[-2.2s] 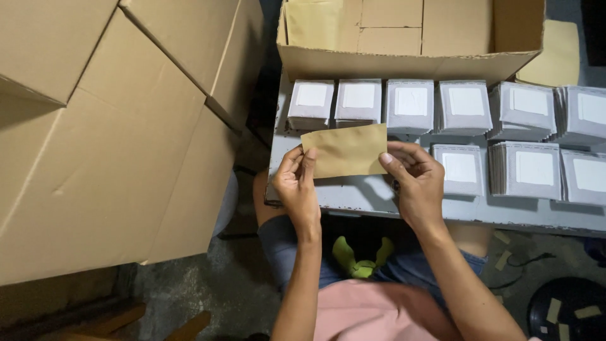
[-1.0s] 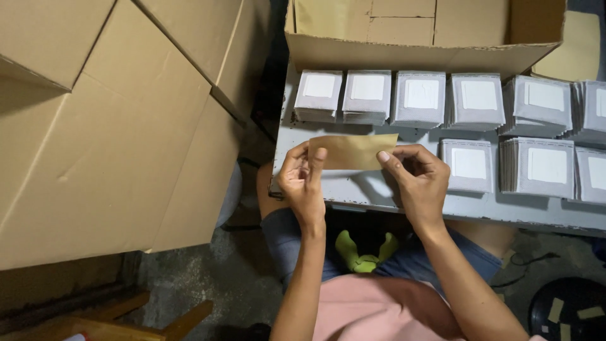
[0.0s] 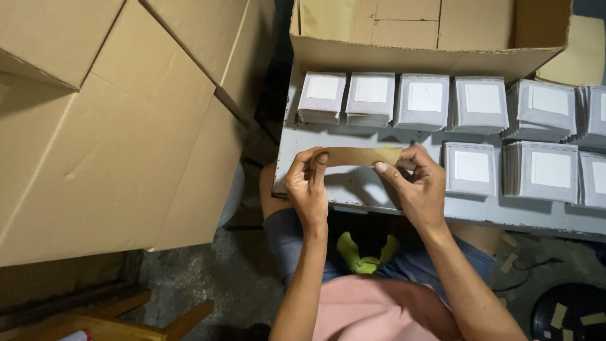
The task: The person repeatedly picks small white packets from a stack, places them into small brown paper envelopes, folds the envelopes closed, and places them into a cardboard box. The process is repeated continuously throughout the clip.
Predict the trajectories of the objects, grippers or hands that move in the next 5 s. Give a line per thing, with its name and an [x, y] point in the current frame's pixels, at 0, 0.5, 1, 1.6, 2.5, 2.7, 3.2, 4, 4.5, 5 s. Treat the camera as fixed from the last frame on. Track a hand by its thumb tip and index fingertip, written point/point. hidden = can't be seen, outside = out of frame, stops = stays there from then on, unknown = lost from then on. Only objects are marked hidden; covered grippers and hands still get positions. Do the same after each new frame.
small brown paper envelope: [360, 156] [359, 158] [363, 156] [372, 154] [341, 153] [339, 152] [331, 151] [334, 151] [325, 152] [327, 151]
small white square packet: [471, 168] [471, 168] [471, 168] [471, 168] [471, 168] [471, 168] [471, 168] [471, 161] [404, 141] [399, 160]
left hand: [324, 151]/[326, 151] [322, 152]/[325, 152] [322, 151]/[326, 148] [331, 149]/[331, 138] [352, 160]/[300, 138] [348, 157]/[299, 133] [334, 151]/[293, 134] [336, 155]/[296, 136] [325, 153]/[290, 141] [330, 153]/[287, 140]
right hand: [379, 164]/[388, 163] [391, 161]/[388, 168] [396, 157]/[384, 157] [411, 153]/[395, 153] [351, 197]/[355, 162] [348, 197]/[350, 165] [436, 188]/[436, 167] [492, 181]/[492, 165] [401, 158]/[415, 138] [391, 162]/[401, 158]

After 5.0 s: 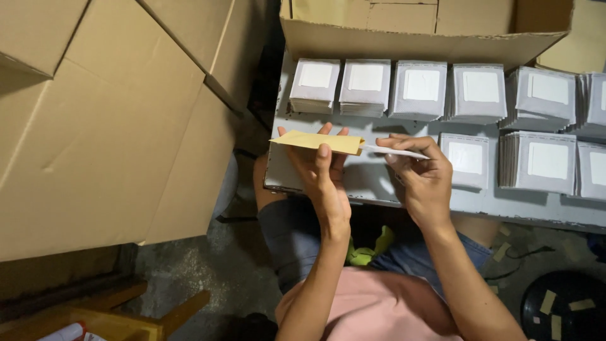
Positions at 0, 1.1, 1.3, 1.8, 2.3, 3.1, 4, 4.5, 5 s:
small brown paper envelope: [319, 142] [336, 142] [339, 142] [340, 141] [375, 136] [358, 166] [379, 171] [354, 153] [340, 143]
left hand: [322, 144]/[278, 131] [352, 146]/[293, 128] [355, 145]/[295, 128] [350, 146]/[301, 125] [336, 148]/[328, 136] [315, 150]/[324, 167] [325, 163]/[351, 165] [320, 145]/[336, 162] [313, 146]/[322, 147]
right hand: [386, 153]/[396, 150] [377, 159]/[382, 150] [380, 157]/[374, 149] [382, 165]/[385, 151] [401, 149]/[397, 150] [404, 142]/[390, 170] [415, 139]/[406, 158] [385, 151]/[380, 173] [372, 153]/[371, 180]

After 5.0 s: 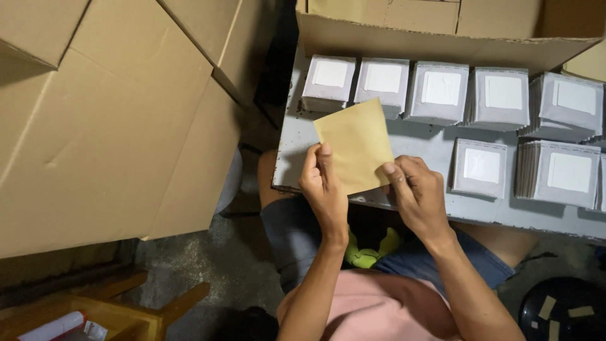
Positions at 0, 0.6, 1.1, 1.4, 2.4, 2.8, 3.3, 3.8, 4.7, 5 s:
small brown paper envelope: [355, 147] [372, 134] [391, 132] [469, 123] outside outside outside outside outside outside
left hand: [327, 150]/[335, 150] [359, 165]/[343, 142] [378, 169]/[364, 136] [419, 164]/[407, 122] outside outside outside outside outside [411, 86]/[411, 68]
right hand: [389, 159]/[386, 187] [403, 147]/[391, 179] [429, 159]/[431, 151] [483, 133]/[518, 145] outside outside outside outside outside outside

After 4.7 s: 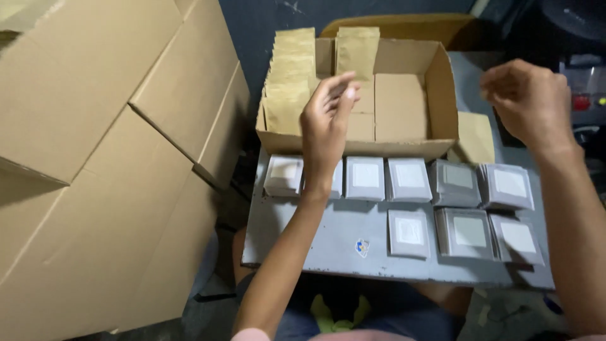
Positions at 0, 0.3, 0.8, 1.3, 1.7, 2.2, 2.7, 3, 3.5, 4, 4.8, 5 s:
small brown paper envelope: [473, 137] [473, 137] [472, 133] [522, 94] [367, 205] [330, 221] [335, 209] [346, 204] [308, 209] [327, 213] [314, 215] [313, 215]
left hand: [352, 91]/[355, 77] [321, 190]/[321, 178] [305, 215]/[306, 206] [303, 217]/[306, 209] [292, 222]/[307, 213] [290, 213]/[295, 233] [302, 218]/[300, 219] [271, 213]/[297, 210] [279, 214]/[267, 201] [286, 215]/[282, 214] [272, 215]/[278, 220] [271, 215]/[278, 221]
right hand: [485, 96]/[483, 83] [473, 156]/[466, 141] [471, 167]/[463, 144] [534, 122]/[546, 114] [392, 211]/[398, 195] [342, 214]/[342, 214] [336, 220]/[349, 213] [335, 227]/[343, 221] [342, 219]/[335, 204] [336, 223]/[342, 212] [333, 225]/[348, 214] [331, 226]/[342, 220]

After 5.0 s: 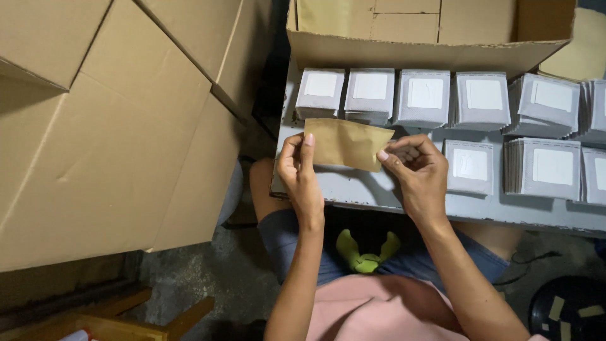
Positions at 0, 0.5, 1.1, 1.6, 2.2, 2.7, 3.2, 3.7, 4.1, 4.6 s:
small brown paper envelope: [347, 144] [354, 150] [356, 146] [358, 154] [362, 150] [351, 149] [332, 148] [311, 144] stops
left hand: [308, 135]/[315, 143] [312, 140]/[318, 146] [313, 140]/[319, 145] [317, 140]/[323, 139] [319, 143]/[321, 140] [312, 140]/[309, 123] [341, 177]/[312, 117] [310, 153]/[288, 124] [302, 153]/[287, 125] [303, 153]/[285, 126]
right hand: [380, 152]/[394, 145] [384, 150]/[389, 148] [393, 151]/[390, 145] [397, 144]/[382, 148] [399, 149]/[390, 155] [379, 163]/[374, 156] [354, 192]/[348, 172] [398, 185]/[395, 174] [455, 197]/[454, 178] [494, 178]/[493, 163]

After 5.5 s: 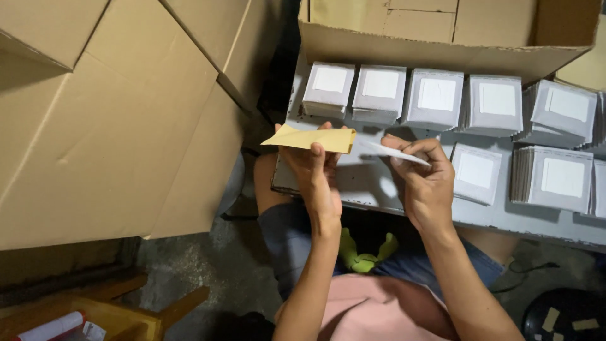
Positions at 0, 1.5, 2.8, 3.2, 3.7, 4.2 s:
small brown paper envelope: [312, 139] [335, 143] [396, 164] [380, 180] [373, 183] [394, 156]
small white square packet: [396, 153] [380, 163] hidden hidden hidden hidden
left hand: [314, 143]/[276, 128] [355, 153]/[299, 125] [360, 160]/[362, 145] [368, 158]/[367, 172] [354, 151]/[362, 165] [379, 169]/[374, 159]
right hand: [389, 157]/[405, 154] [377, 163]/[391, 150] [426, 142]/[418, 140] [394, 150]/[389, 158] [403, 145]/[390, 159] [424, 142]/[414, 146]

